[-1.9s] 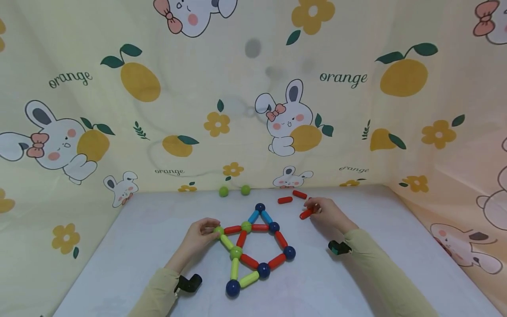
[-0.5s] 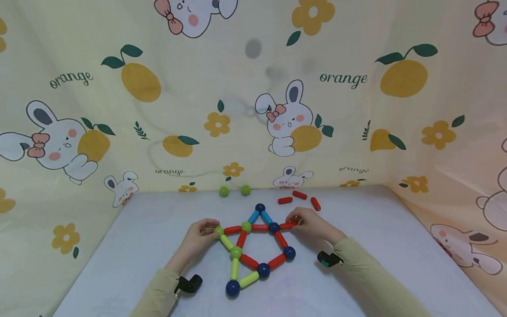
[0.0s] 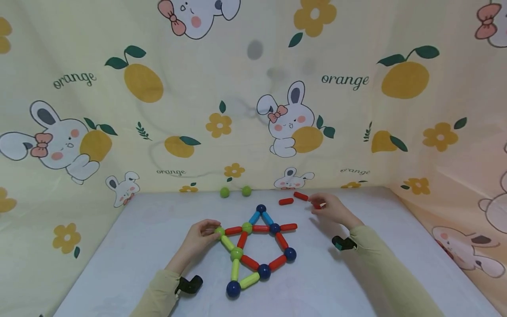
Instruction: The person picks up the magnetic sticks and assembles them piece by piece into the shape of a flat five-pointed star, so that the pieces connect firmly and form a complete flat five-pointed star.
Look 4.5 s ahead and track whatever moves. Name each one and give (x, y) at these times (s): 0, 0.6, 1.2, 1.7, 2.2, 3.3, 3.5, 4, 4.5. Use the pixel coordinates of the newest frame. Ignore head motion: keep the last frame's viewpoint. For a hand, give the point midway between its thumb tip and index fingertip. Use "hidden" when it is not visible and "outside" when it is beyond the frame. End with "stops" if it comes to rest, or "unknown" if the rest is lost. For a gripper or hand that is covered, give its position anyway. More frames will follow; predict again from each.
magnetic stick-and-ball star frame: (256, 249) (256, 249) (256, 249) (256, 249) (256, 249) (256, 249) (257, 249) (270, 248) (270, 248)
red magnetic stick: (288, 227) (288, 227) (288, 227) (288, 227) (288, 227) (288, 227) (287, 225) (266, 214) (251, 217)
red magnetic stick: (316, 205) (317, 205) (322, 214) (312, 235) (303, 244) (301, 243) (300, 241) (285, 216) (269, 211)
left hand: (225, 229) (225, 229) (225, 229) (225, 229) (225, 229) (230, 219) (231, 220) (242, 242) (244, 250)
right hand: (314, 206) (318, 204) (326, 213) (314, 234) (304, 244) (295, 261) (296, 255) (298, 231) (294, 225)

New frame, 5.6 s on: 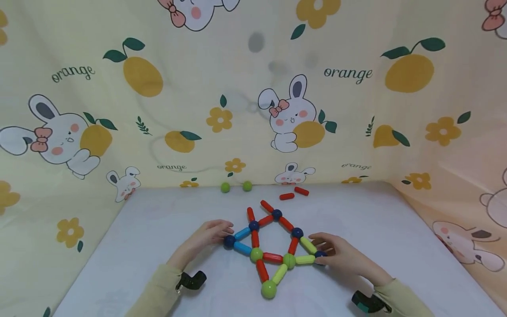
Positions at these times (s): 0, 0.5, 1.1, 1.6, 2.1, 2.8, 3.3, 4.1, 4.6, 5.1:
red magnetic stick: (251, 214) (249, 228) stops
red magnetic stick: (267, 206) (260, 213) stops
green magnetic ball: (225, 188) (225, 188) (225, 188) (226, 186) (234, 195) (232, 205) (241, 216) stops
left hand: (235, 225) (245, 244) (224, 194) (232, 187) (240, 195) (238, 204) (247, 214) stops
right hand: (314, 248) (327, 233) (328, 233) (329, 234) (328, 234) (329, 234) (328, 234) (305, 205) (271, 202) (264, 210)

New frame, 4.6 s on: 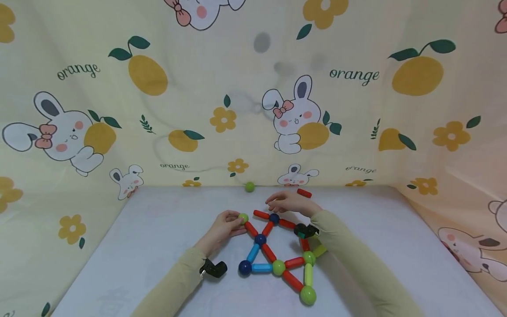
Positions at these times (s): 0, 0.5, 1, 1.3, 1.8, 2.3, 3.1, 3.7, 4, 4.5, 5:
magnetic stick-and-ball star frame: (284, 243) (284, 243) (284, 243) (284, 243) (284, 243) (285, 244) (265, 245) (259, 241) (252, 238) stops
red magnetic stick: (251, 230) (251, 230) (251, 230) (251, 230) (251, 230) (253, 231) (255, 215) (250, 213) (245, 211) stops
red magnetic stick: (291, 197) (291, 197) (291, 197) (291, 197) (291, 197) (291, 197) (291, 197) (290, 199) (289, 197) (284, 208) (279, 217)
green magnetic ball: (243, 217) (244, 217) (246, 217) (246, 219) (246, 219) (247, 219) (259, 206) (255, 203) (250, 201) stops
left hand: (247, 216) (248, 215) (249, 216) (249, 216) (247, 229) (255, 259) (228, 228) (222, 222) (217, 220) (215, 216) (215, 216)
right hand: (273, 204) (266, 211) (266, 215) (266, 214) (275, 212) (276, 212) (283, 215) (296, 196) (293, 197) (290, 208) (284, 217)

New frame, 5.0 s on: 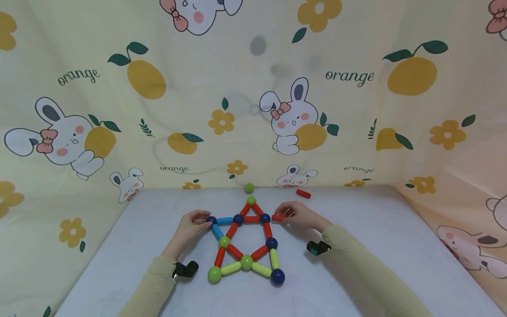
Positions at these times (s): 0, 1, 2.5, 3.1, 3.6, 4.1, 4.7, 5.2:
magnetic stick-and-ball star frame: (250, 238) (250, 238) (250, 238) (250, 238) (250, 237) (260, 235) (269, 234) (276, 235)
red magnetic stick: (246, 210) (246, 210) (246, 210) (246, 210) (245, 210) (239, 216) (236, 235) (242, 243)
red magnetic stick: (257, 210) (257, 210) (257, 210) (257, 210) (258, 209) (249, 209) (238, 222) (241, 229)
red magnetic stick: (278, 217) (278, 219) (278, 219) (278, 219) (278, 218) (270, 207) (253, 206) (252, 210)
red magnetic stick: (303, 194) (303, 193) (286, 236) (284, 239) (285, 237) (285, 218) (272, 206) (270, 207)
green magnetic ball: (251, 201) (251, 201) (251, 201) (251, 201) (250, 200) (237, 205) (225, 228) (229, 238)
left hand: (215, 217) (215, 217) (215, 218) (216, 212) (220, 208) (223, 228) (248, 254) (262, 258)
right hand: (283, 218) (308, 193) (289, 236) (292, 241) (280, 267) (306, 244) (311, 215) (312, 246)

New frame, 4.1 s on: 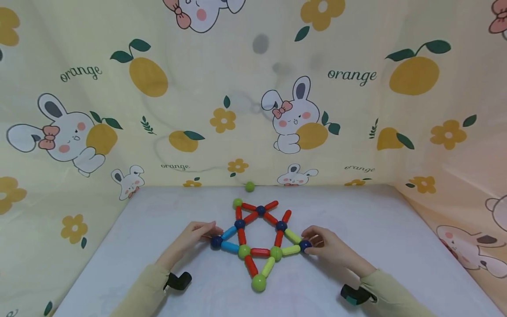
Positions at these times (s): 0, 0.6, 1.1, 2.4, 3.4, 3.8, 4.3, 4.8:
magnetic stick-and-ball star frame: (261, 233) (270, 232) (276, 234) stops
red magnetic stick: (239, 214) (237, 233) (243, 241) (248, 249) stops
red magnetic stick: (250, 207) (239, 221) (242, 228) (244, 235) stops
red magnetic stick: (271, 205) (254, 205) (253, 208) (252, 214) stops
red magnetic stick: (286, 217) (272, 205) (270, 205) stops
green magnetic ball: (238, 203) (226, 226) (230, 236) (233, 245) stops
green magnetic ball: (250, 187) (250, 187) (250, 187) (249, 186) (247, 197) (250, 203) stops
left hand: (224, 226) (249, 251) (262, 255) (254, 186) (254, 194) (257, 201) stops
right hand: (307, 243) (311, 214) (312, 245) (318, 245) (318, 245) (318, 246) (304, 207) (275, 197)

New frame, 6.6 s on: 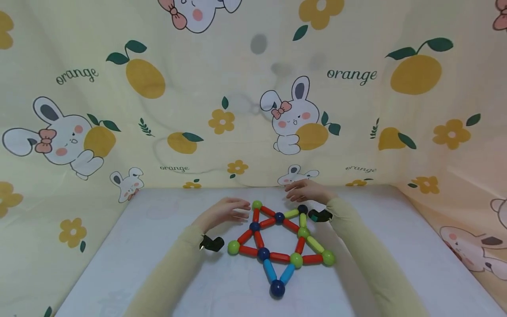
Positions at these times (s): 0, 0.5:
left hand: (252, 204) (243, 229)
right hand: (291, 192) (304, 201)

